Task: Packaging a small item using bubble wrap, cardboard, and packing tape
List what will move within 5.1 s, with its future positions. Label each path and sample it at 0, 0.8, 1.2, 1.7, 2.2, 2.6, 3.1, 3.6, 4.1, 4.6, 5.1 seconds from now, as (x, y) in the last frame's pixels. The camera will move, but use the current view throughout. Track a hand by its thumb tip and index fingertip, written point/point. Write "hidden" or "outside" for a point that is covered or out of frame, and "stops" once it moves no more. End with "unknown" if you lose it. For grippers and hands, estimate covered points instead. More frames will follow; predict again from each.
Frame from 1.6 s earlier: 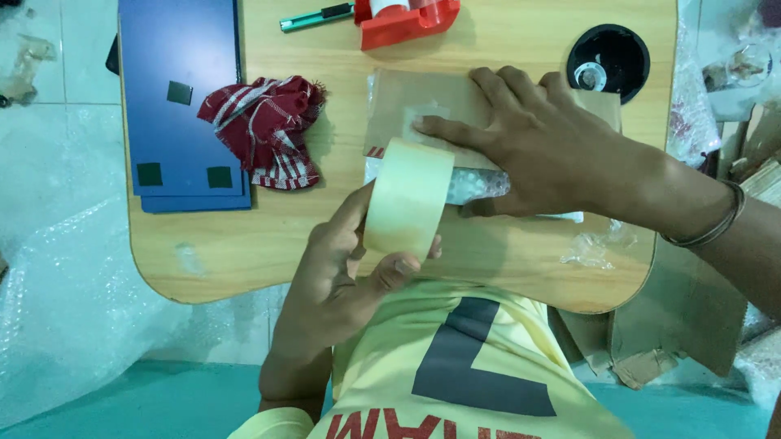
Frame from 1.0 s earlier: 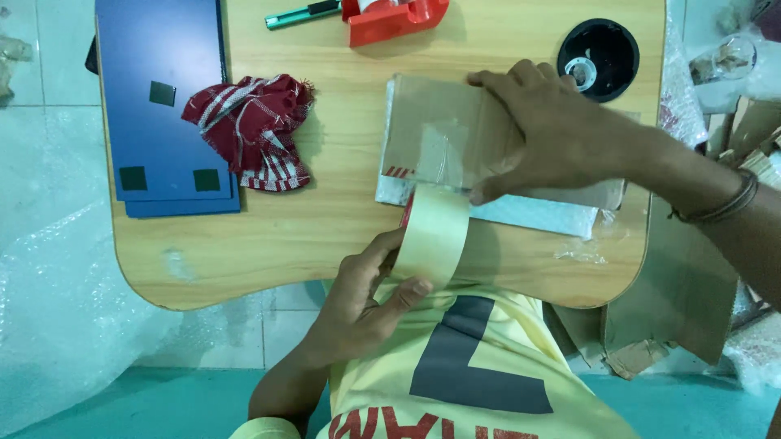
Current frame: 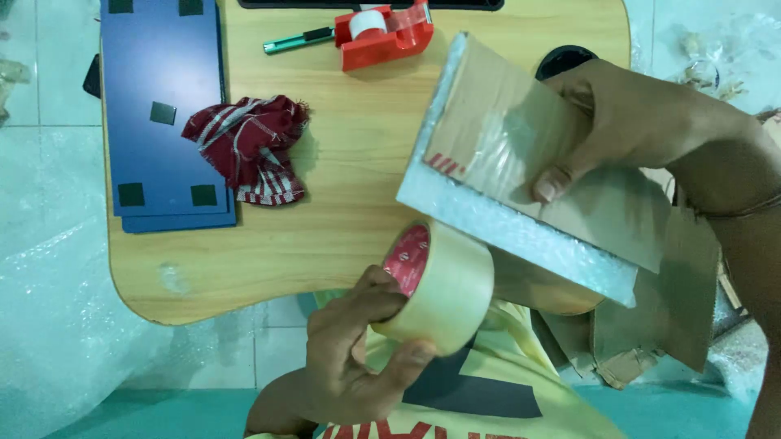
roll of clear packing tape: (436, 287) (464, 345) (419, 226) (420, 192) (441, 177) (423, 203) (434, 190) (428, 200) (424, 210) (422, 194) (434, 200)
cardboard and bubble wrap package: (531, 171) (527, 268) (504, 229) (502, 216) (517, 204) (518, 201) (511, 199) (508, 198) (509, 201) (519, 168) (524, 173)
left hand: (429, 349)/(414, 318) (429, 361)/(423, 365) (401, 276)/(396, 252) (404, 216)/(394, 229) (425, 214)/(417, 224) (419, 216)/(415, 230) (448, 193)/(438, 196) (416, 228)/(416, 235) (420, 231)/(417, 233) (419, 251)/(400, 185) (285, 34)/(303, 20)
right hand: (551, 196)/(525, 141) (539, 259)/(489, 260) (477, 204)/(464, 222) (505, 218)/(458, 147) (519, 191)/(483, 168) (511, 188)/(505, 182) (452, 129)/(503, 148) (449, 135)/(499, 157) (448, 148)/(489, 167) (451, 149)/(502, 123) (456, 139)/(495, 121)

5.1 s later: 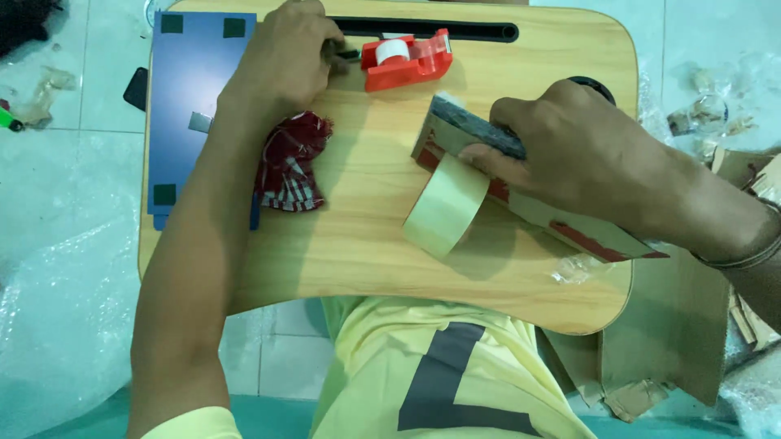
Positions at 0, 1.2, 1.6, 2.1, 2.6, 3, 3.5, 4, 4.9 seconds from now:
green utility knife: (342, 55) (425, 159) (435, 155) (423, 153) (378, 134) (428, 160) (372, 131) (423, 154) (374, 146)
left hand: (318, 55)/(335, 43) (381, 143)/(409, 134) (410, 140)/(432, 135) (396, 134)/(412, 129) (350, 115)/(364, 110) (403, 145)/(416, 142) (347, 114)/(359, 105) (406, 129)/(410, 126) (344, 126)/(357, 121)
right hand: (473, 152)/(510, 137) (480, 151)/(509, 142) (481, 151)/(509, 142) (479, 145)/(506, 137) (484, 143)/(500, 132) (480, 142)/(503, 135) (481, 142)/(496, 132) (476, 143)/(502, 137) (485, 141)/(504, 134)

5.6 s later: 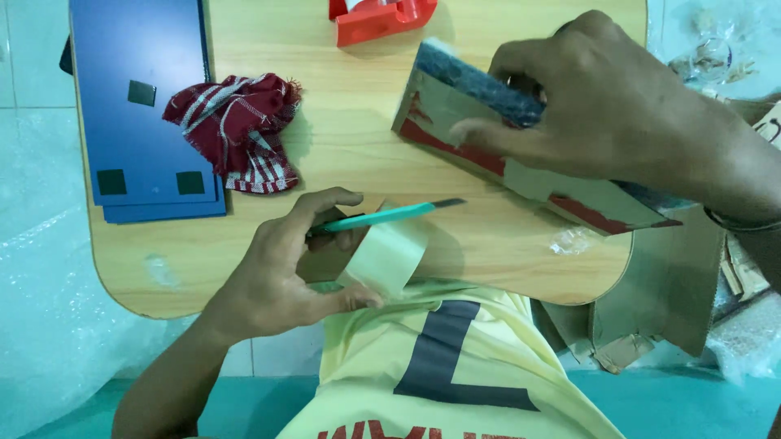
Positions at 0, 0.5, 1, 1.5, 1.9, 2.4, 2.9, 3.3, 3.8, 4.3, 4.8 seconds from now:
roll of clear packing tape: (384, 254) (392, 246) (320, 200) (255, 98) (310, 84) (442, 128) (431, 124) (439, 126) (434, 123) (436, 126) (437, 138)
cardboard and bubble wrap package: (537, 146) (540, 145) (511, 166) (498, 165) (493, 171) stops
green utility knife: (381, 216) (392, 218) (298, 167) (191, 24) (266, 15) (454, 33) (442, 38) (445, 38) (447, 36) (452, 42) (465, 40)
left hand: (378, 312)/(357, 206) (370, 295)/(365, 204) (303, 251)/(247, 155) (244, 132)/(146, 43) (304, 105)/(242, 14) (457, 164)/(420, 52) (455, 164)/(413, 57) (462, 159)/(419, 58) (460, 164)/(418, 59) (467, 166)/(418, 59) (468, 166)/(418, 58)
right hand: (466, 126)/(510, 92) (496, 117)/(517, 80) (483, 156)/(463, 136) (425, 251)/(439, 187) (552, 175)/(571, 140) (446, 150)/(459, 71) (464, 118)/(472, 106) (491, 103)/(476, 82) (464, 119)/(468, 110) (471, 123)/(471, 113) (481, 119)/(472, 123)

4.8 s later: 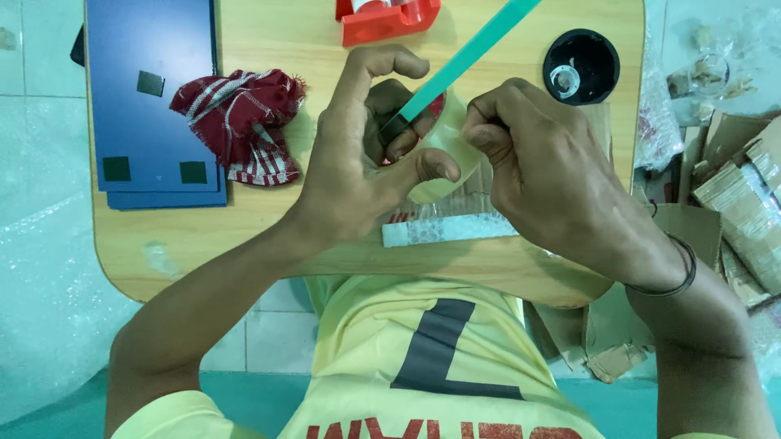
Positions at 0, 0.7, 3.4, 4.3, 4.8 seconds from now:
roll of clear packing tape: (439, 146) (436, 149) (608, 146) hidden hidden
cardboard and bubble wrap package: (492, 178) (492, 178) (489, 170) (475, 180) (473, 180)
green utility knife: (470, 55) (469, 66) (318, 108) stops
left hand: (469, 177)/(425, 72) (466, 182)/(426, 78) (426, 216)/(431, 166) (390, 209)/(435, 204) (400, 216)/(409, 199)
right hand: (483, 131)/(475, 134) (472, 153)/(475, 144) (675, 137)/(680, 128) unknown

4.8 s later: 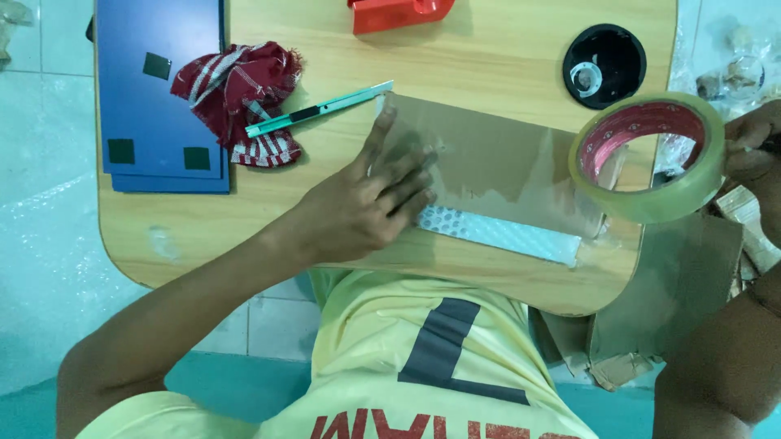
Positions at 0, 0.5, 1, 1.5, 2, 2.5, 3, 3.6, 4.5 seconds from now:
roll of clear packing tape: hidden (635, 189) (504, 237) (493, 254) (504, 241) (509, 242) (521, 267) stops
cardboard and bubble wrap package: (488, 177) (476, 160) (466, 132) stops
left hand: (410, 212)/(420, 195) (387, 189)/(388, 177) (491, 306)/(484, 270) (510, 306)/(490, 287) (501, 297)/(495, 267) (515, 308)/(502, 285) (520, 332)/(515, 316) (511, 324)/(508, 308) (510, 320)/(509, 308)

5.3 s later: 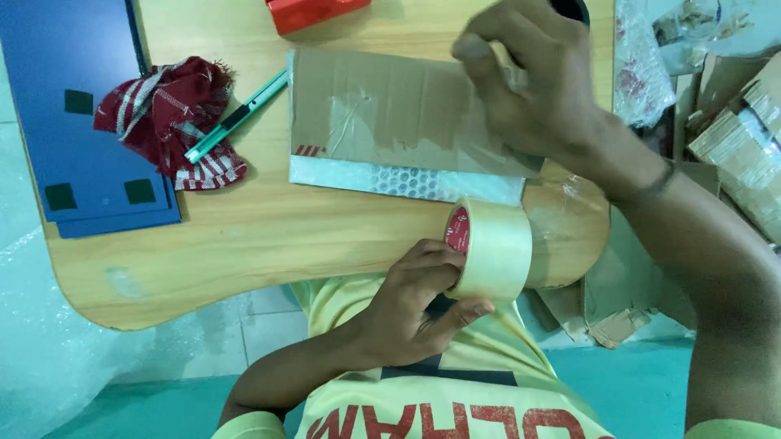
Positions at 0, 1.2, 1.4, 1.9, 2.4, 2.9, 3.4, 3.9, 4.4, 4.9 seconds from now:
roll of clear packing tape: (486, 249) (479, 242) (481, 241) (481, 241) (483, 244) (491, 239) (487, 254) (480, 257) (498, 224) (471, 234)
cardboard and bubble wrap package: (414, 126) (424, 111) (431, 110) (442, 103) (456, 94) (460, 105) (448, 123) (424, 148) (445, 121) (432, 136)
left hand: (487, 311)/(474, 299) (478, 299)/(468, 289) (477, 299)/(471, 288) (479, 296)/(468, 284) (480, 299)/(466, 293) (481, 299)/(473, 286) (465, 312)/(466, 291) (490, 311)/(473, 272) (476, 249)/(428, 167) (479, 155)/(491, 157)
right hand: (461, 48)/(468, 49) (502, 201)/(508, 91) (515, 196)/(510, 87) (562, 138)/(600, 56) (537, 138)/(593, 84) (565, 117)/(579, 81) (571, 135)/(553, 147) (566, 163)/(545, 169) (579, 161)/(554, 183) (579, 160)/(540, 175)

